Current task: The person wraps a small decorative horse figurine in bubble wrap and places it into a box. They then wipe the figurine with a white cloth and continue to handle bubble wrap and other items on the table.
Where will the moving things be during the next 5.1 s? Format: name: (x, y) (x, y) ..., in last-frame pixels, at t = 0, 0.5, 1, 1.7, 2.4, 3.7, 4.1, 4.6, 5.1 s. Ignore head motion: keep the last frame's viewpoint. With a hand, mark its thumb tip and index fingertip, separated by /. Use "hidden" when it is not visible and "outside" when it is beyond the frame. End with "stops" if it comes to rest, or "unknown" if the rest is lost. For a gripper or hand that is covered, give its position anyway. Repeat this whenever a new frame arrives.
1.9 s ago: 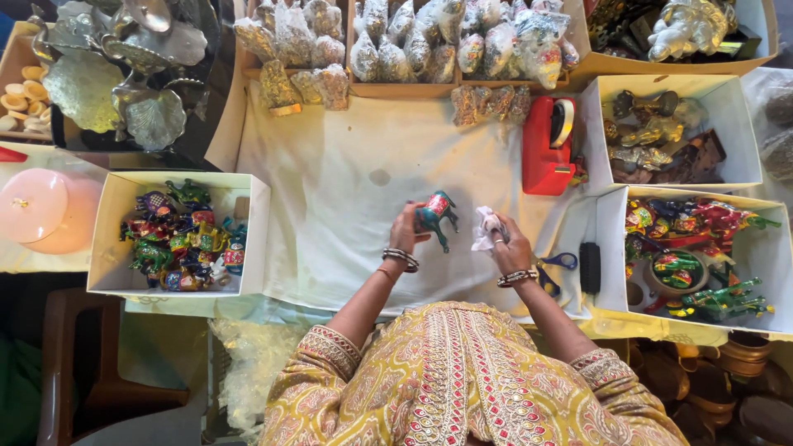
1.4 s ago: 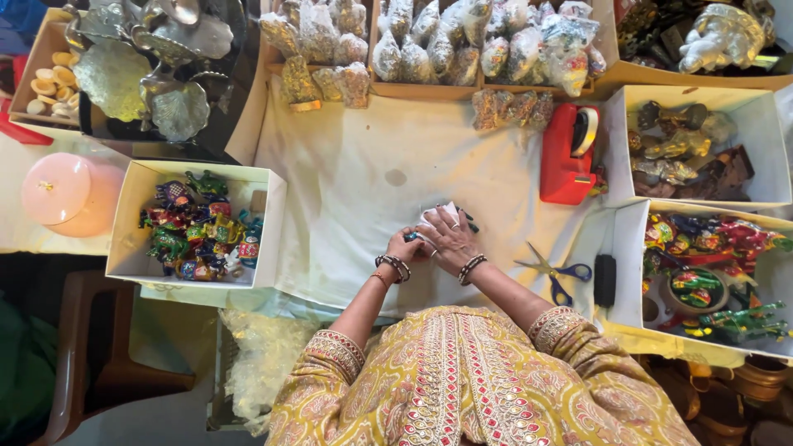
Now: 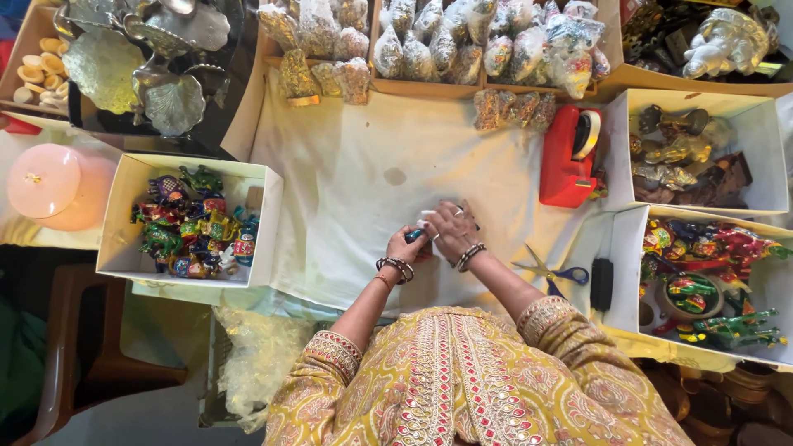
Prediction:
teal painted horse figurine: (425, 232) (437, 232) (442, 227) (446, 226) (443, 226) (454, 219) (454, 221) (444, 227) (461, 230)
small white wiping cloth: (431, 222) (447, 207) (475, 239) (460, 250) (448, 214) (449, 252) (491, 223) (440, 206) (481, 244)
left hand: (427, 234)/(421, 233) (428, 232)/(421, 233) (426, 233)/(421, 234) (432, 235)/(426, 250) (447, 232)/(436, 227) (442, 234)/(427, 232) (443, 237)/(428, 233) stops
right hand: (428, 225)/(426, 215) (448, 220)/(450, 202) (479, 250)/(479, 235) (458, 261)/(466, 253) (449, 220)/(452, 210) (453, 269)/(465, 232) (507, 224)/(501, 207) (452, 202)/(454, 206) (488, 234)/(485, 221)

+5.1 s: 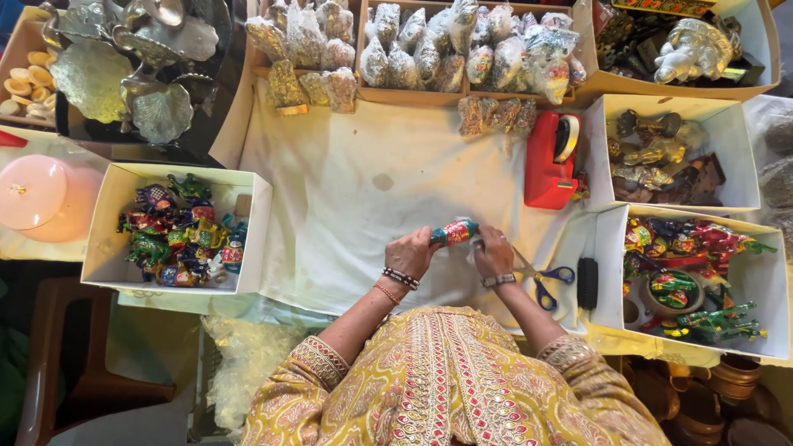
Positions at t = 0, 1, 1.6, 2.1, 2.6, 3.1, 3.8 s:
teal painted horse figurine: (454, 233) (434, 235) (440, 228) (424, 230) (408, 221) (407, 221) (435, 219)
small white wiping cloth: (475, 247) (435, 225) (468, 215) (439, 211) (452, 216) (424, 218) (440, 247)
left hand: (439, 245)/(427, 239) (439, 240)/(425, 235) (426, 240)/(412, 238) (412, 240)/(401, 237) (394, 233)/(388, 242) (393, 229)/(389, 241) (421, 230)/(415, 240)
right hand: (481, 237)/(477, 223) (440, 212)/(444, 216) (477, 193)/(468, 211) (450, 196)/(443, 204) (459, 204)/(464, 210) (423, 221)/(434, 219) (434, 246)/(440, 237)

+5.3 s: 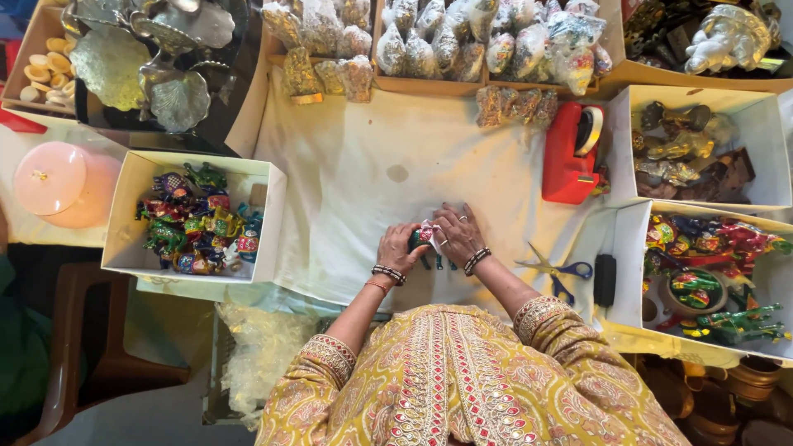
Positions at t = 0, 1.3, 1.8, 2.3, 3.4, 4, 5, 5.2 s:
teal painted horse figurine: (425, 238) (447, 252) (459, 264) (451, 267) (449, 249) (439, 235) (436, 226) (433, 251)
small white wiping cloth: (435, 234) (463, 231) (468, 243) (473, 245) (481, 241) (472, 236) (467, 235) (468, 263)
left hand: (427, 248)/(418, 225) (440, 260)/(443, 238) (449, 272)/(455, 253) (439, 276)/(435, 255) (445, 264)/(449, 245) (444, 251)/(434, 221) (441, 232)/(429, 225) (430, 223)/(441, 207)
right hand: (437, 230)/(433, 222) (480, 232)/(480, 218) (474, 221)/(477, 236) (478, 226)/(472, 239) (486, 206)/(469, 224) (464, 232)/(461, 248) (461, 233)/(457, 239) (464, 236)/(456, 258)

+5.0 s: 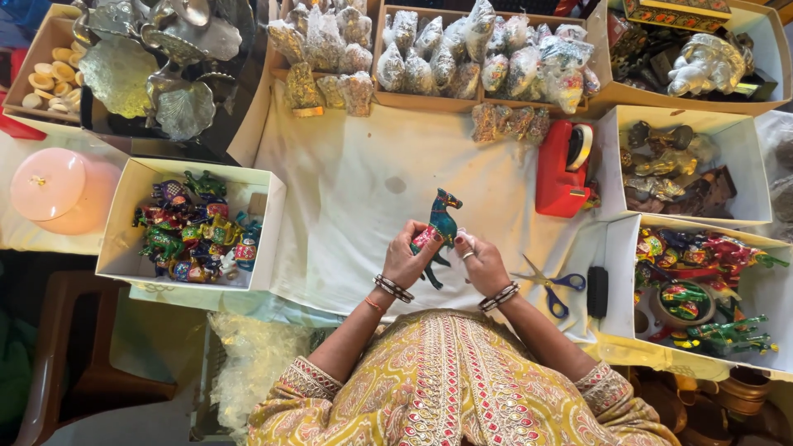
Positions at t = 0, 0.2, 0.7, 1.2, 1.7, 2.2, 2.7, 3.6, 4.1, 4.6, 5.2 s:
teal painted horse figurine: (435, 233) (433, 255) (415, 252) (407, 232) (436, 235) (452, 235) (426, 232) (422, 226) (422, 230) (408, 220) (411, 226)
small white wiping cloth: (465, 242) (466, 268) (459, 273) (422, 225) (465, 237) (475, 213) (430, 212) (459, 235) (477, 266) (460, 237) (472, 227)
left hand: (440, 238)/(428, 232) (430, 228)/(440, 214) (395, 204)/(413, 222) (400, 205)/(396, 214) (421, 211)/(419, 208) (447, 225)/(453, 221) (444, 223)/(433, 223) (387, 205)/(409, 217) (390, 205)/(416, 220) (374, 200)/(395, 211) (391, 208)/(399, 217)
right hand: (459, 239)/(455, 245) (463, 242)/(454, 263) (457, 248)/(445, 268) (428, 246)/(436, 224) (468, 215)/(452, 223) (497, 206)/(489, 224) (449, 217)/(449, 217) (453, 227)/(455, 237) (462, 264)/(464, 270) (450, 279)/(450, 246) (479, 220)/(481, 219)

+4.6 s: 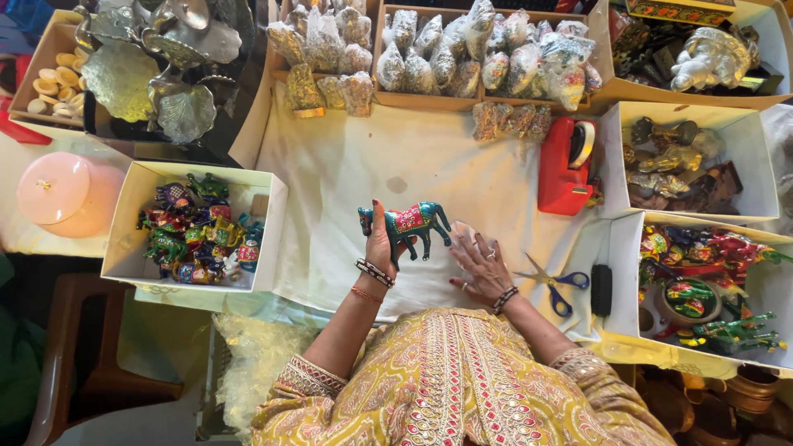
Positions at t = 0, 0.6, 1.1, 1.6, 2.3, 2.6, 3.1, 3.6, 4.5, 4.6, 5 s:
teal painted horse figurine: (409, 223) (413, 229) (436, 249) (418, 221) (413, 214) (407, 231) (425, 242) (399, 229) (410, 211) (424, 219) (446, 237)
small white wiping cloth: (462, 238) (474, 228) (442, 234) (453, 240) (480, 237) (427, 206) (427, 219) (423, 206) (480, 218) (483, 201) (455, 208)
left hand: (375, 203)/(396, 214) (392, 211)/(400, 219) (443, 233)/(431, 239) (385, 200)/(401, 210) (388, 200)/(405, 203) (403, 206)/(423, 203) (407, 219)/(423, 225) (365, 220)/(397, 214) (363, 199)/(395, 197) (383, 202)/(408, 204) (431, 222)/(444, 225)
right hand: (453, 281)/(452, 247) (481, 221)/(483, 220) (451, 222)/(446, 230) (467, 219)/(449, 228) (466, 228)/(481, 233) (424, 226)/(431, 212) (438, 214)/(441, 216) (419, 241)/(421, 208) (490, 206)/(484, 207) (492, 203)/(493, 197) (463, 204)/(452, 210)

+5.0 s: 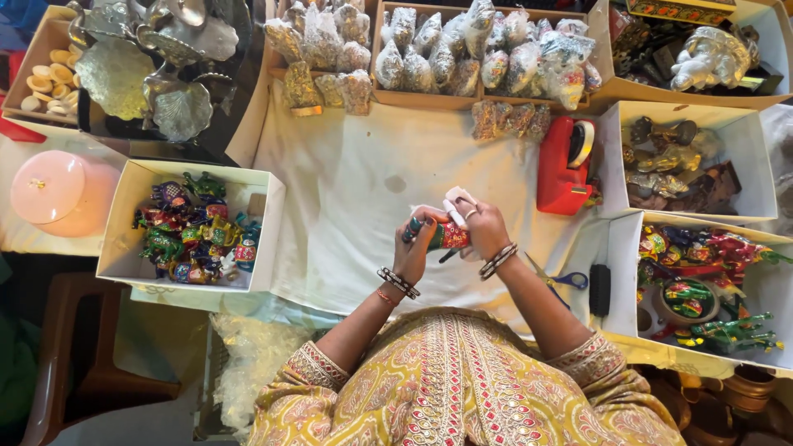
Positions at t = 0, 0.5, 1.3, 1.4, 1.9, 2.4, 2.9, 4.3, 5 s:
teal painted horse figurine: (446, 235) (419, 211) (452, 223) (448, 221) (434, 248) (448, 253) (427, 240) (447, 264) (423, 247)
small white wiping cloth: (455, 206) (464, 213) (456, 267) (442, 271) (442, 211) (457, 212) (456, 238) (451, 237) (474, 236)
left hand: (431, 220)/(444, 223) (375, 193)/(409, 199) (458, 245)/(450, 210) (455, 237)/(449, 214) (431, 222)/(431, 210) (442, 242)/(445, 213) (417, 228)/(414, 203) (441, 249)/(451, 214) (414, 234)/(419, 207)
right hand: (463, 202)/(451, 208) (458, 212)/(453, 216) (449, 247)/(438, 240) (442, 249)/(442, 258) (450, 225)/(456, 213) (458, 209)/(461, 213) (450, 249)/(452, 224) (451, 229)/(454, 233) (475, 248)/(466, 234)

